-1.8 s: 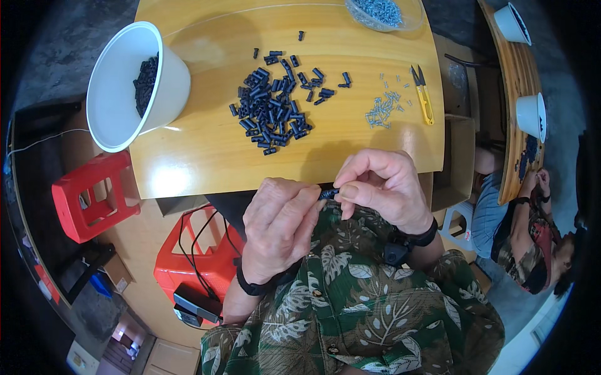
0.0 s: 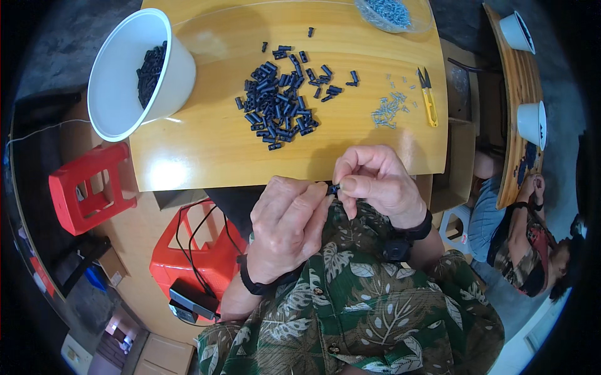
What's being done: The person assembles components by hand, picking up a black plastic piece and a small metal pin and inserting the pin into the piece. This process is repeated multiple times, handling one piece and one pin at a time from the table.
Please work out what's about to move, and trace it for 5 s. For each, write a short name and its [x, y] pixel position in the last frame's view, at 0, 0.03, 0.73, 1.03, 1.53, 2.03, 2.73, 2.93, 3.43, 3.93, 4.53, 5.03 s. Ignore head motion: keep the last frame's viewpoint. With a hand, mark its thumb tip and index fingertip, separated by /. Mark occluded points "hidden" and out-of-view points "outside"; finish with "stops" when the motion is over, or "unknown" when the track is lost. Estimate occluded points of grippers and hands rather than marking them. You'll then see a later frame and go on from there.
black plastic barrel: [355, 76] [355, 76] [355, 76] [355, 76] [355, 76] [355, 76] [355, 76] [355, 76] [354, 73] [341, 93] [327, 116] [326, 112]
left hand: [322, 199]/[322, 189] [322, 199]/[322, 189] [317, 196]/[317, 181] [321, 207]/[325, 187] [322, 212]/[328, 191] [312, 203]/[315, 187] [164, 204]/[164, 198] [150, 205]/[152, 198] [208, 153]/[201, 140] [226, 144]/[220, 133] stops
right hand: [344, 182]/[341, 184] [344, 181]/[341, 184] [332, 183]/[332, 178] [328, 207]/[316, 198] [323, 213]/[301, 195] [313, 205]/[301, 196] [331, 141]/[334, 144] [334, 141]/[334, 145] [362, 90]/[362, 81] [355, 112]/[353, 105] [340, 126]/[339, 117] [332, 117]/[333, 114]

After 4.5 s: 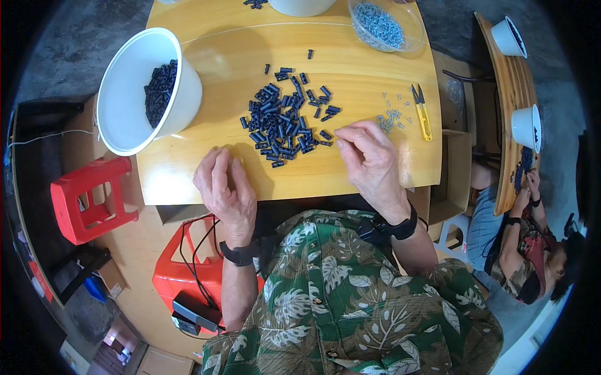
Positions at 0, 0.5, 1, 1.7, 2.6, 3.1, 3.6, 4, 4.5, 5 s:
black plastic barrel: [326, 135] [325, 131] [328, 127] [323, 198] [315, 198] [310, 192] [311, 191] [312, 195] [318, 203] [324, 207]
small metal spring: hidden hidden hidden hidden hidden [387, 142] [381, 154] [374, 166] [364, 185] [346, 201]
left hand: [232, 161]/[227, 150] [233, 161]/[228, 151] [232, 161]/[228, 151] [311, 207]/[309, 193] [315, 207]/[313, 196] [307, 198]/[306, 190] [306, 198]/[306, 189] [308, 199]/[307, 192] [315, 210]/[310, 199] [320, 215]/[318, 203]
right hand: [338, 144]/[338, 135] [331, 136]/[332, 133] [334, 130]/[340, 128] [336, 198]/[331, 190] [323, 201]/[322, 193] [393, 150]/[394, 145] [385, 149]/[387, 146] [381, 170]/[381, 163] [373, 178]/[364, 172] [353, 202]/[350, 195]

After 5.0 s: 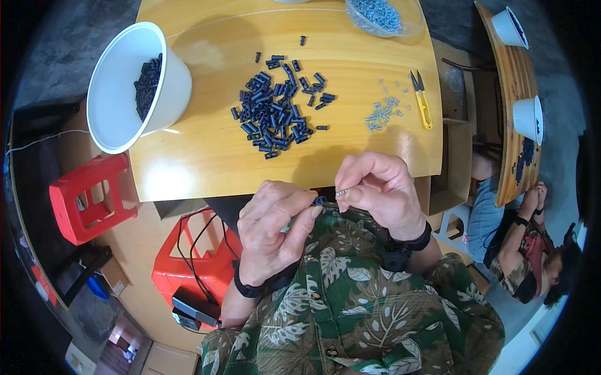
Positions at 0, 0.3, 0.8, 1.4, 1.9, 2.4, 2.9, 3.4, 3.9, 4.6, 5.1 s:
black plastic barrel: [319, 201] [323, 201] [324, 199] [329, 205] [308, 186] [301, 182] [305, 183] [313, 192] [321, 199] [325, 198] [326, 198]
black plastic plunger pin: [322, 128] [322, 128] [322, 128] [322, 128] [322, 128] [314, 114] [326, 138] [341, 173] [341, 190] [336, 197] [335, 197]
small metal spring: [342, 194] [333, 199] [328, 198] [332, 205] [312, 186] [305, 180] [308, 182] [317, 191] [325, 199] hidden hidden
left hand: [315, 208]/[312, 197] [320, 206]/[314, 196] [318, 207]/[315, 195] [319, 213]/[319, 198] [305, 195]/[302, 186] [297, 188]/[294, 182] [301, 189]/[297, 182] [309, 199]/[305, 189] [317, 204]/[311, 195] [317, 206]/[314, 194] [321, 206]/[317, 195]
right hand: [349, 196]/[346, 188] [341, 202]/[340, 193] [336, 199]/[337, 196] [337, 204]/[337, 196] [320, 181]/[320, 179] [324, 122]/[322, 115] [326, 129]/[328, 121] [350, 171]/[342, 165] [353, 182]/[345, 183] [345, 189]/[340, 190] [341, 190]/[336, 191]

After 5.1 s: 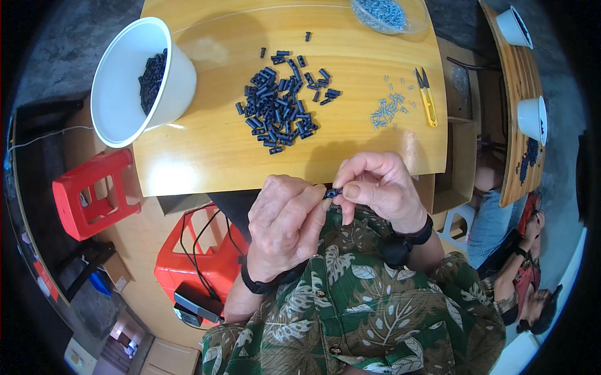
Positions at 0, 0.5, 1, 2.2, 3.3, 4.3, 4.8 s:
left hand: [325, 201]/[321, 190] [325, 200]/[323, 188] [326, 199]/[325, 185] [324, 215]/[325, 200] [172, 265]/[172, 241] [232, 275]/[242, 246] [215, 309]/[226, 276]
right hand: [345, 185]/[340, 186] [344, 185]/[340, 186] [342, 184]/[339, 182] [332, 224]/[294, 195] [327, 143]/[330, 145] [327, 142]/[331, 144] [323, 141]/[326, 142]

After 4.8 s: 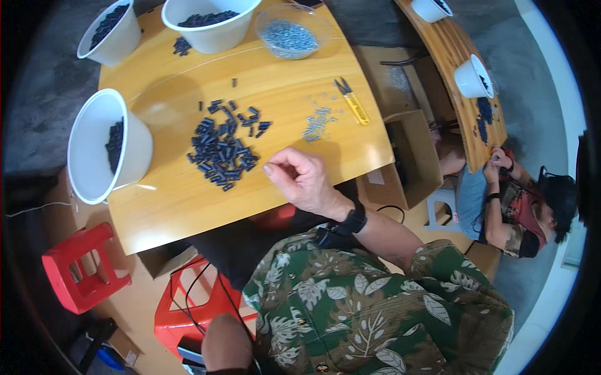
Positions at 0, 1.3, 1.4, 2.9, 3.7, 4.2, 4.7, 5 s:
black plastic barrel: hidden [268, 191] [267, 194] [268, 208] [269, 212] [267, 214] [266, 214] [261, 211]
left hand: [199, 334]/[202, 301] [259, 208]/[255, 201] [261, 207]/[257, 199] [267, 213]/[264, 207] [269, 222]/[260, 211] [263, 223]/[258, 212] [264, 223]/[257, 213] [261, 220]/[254, 208]
right hand: [267, 169]/[271, 169] [278, 190]/[275, 186] [277, 192]/[275, 188] [336, 152]/[339, 151] [279, 204]/[272, 192] [276, 207]/[264, 189] [269, 211]/[262, 196] [263, 212]/[265, 206]

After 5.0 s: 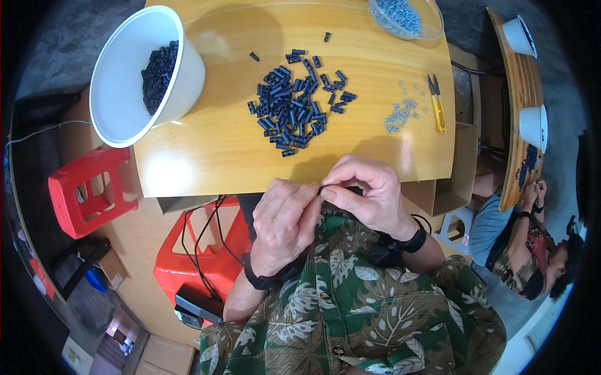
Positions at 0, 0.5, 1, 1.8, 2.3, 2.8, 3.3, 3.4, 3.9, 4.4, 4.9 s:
black plastic barrel: [320, 189] [315, 179] [314, 173] [320, 194] [324, 198] [328, 198] [328, 199] [329, 199] [330, 197] [325, 201] hidden
small metal spring: [324, 184] [319, 178] [317, 172] [324, 193] [328, 198] hidden hidden hidden hidden hidden hidden
black plastic plunger pin: [339, 105] [339, 105] [341, 130] [344, 181] [338, 197] [337, 198] [336, 197] [337, 197] [336, 197] hidden hidden
black plastic barrel: [348, 96] [348, 96] [351, 91] [388, 37] stops
left hand: [316, 197]/[316, 185] [310, 186]/[308, 175] [310, 178]/[307, 171] [318, 199]/[313, 191] [320, 205]/[317, 195] [318, 204]/[319, 196] [323, 208]/[321, 197] [323, 208]/[321, 197] [321, 203]/[322, 195] [319, 206]/[320, 192] [325, 217]/[327, 201]
right hand: [325, 193]/[328, 187] [339, 153]/[338, 145] [347, 113]/[344, 103] [353, 179]/[348, 173] [349, 195]/[344, 190] [344, 195]/[340, 195] [343, 190]/[337, 191] [343, 188]/[336, 190] [341, 193]/[340, 194] [330, 204]/[323, 196] [325, 225]/[303, 205]

